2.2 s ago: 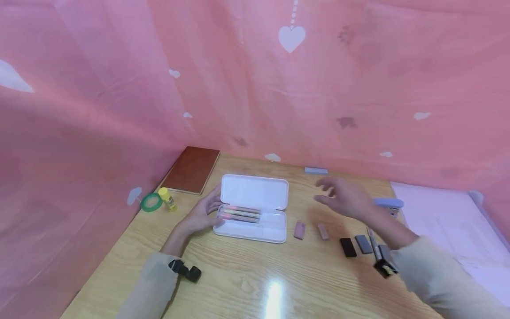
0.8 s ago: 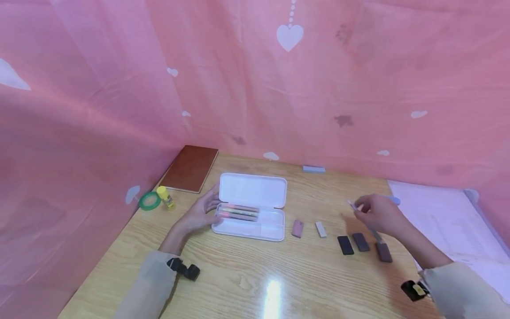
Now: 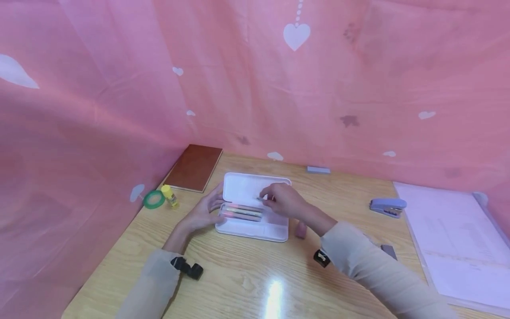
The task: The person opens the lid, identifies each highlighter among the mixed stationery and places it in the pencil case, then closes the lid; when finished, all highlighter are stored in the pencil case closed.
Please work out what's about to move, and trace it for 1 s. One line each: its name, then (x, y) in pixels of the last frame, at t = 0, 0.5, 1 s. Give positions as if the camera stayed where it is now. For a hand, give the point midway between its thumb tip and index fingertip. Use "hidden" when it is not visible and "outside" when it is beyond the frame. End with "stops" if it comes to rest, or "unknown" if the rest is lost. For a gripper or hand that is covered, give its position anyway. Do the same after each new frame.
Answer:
grey-green highlighter: (273, 204) (267, 210) (268, 213)
right hand: (270, 201) (265, 209) (279, 192)

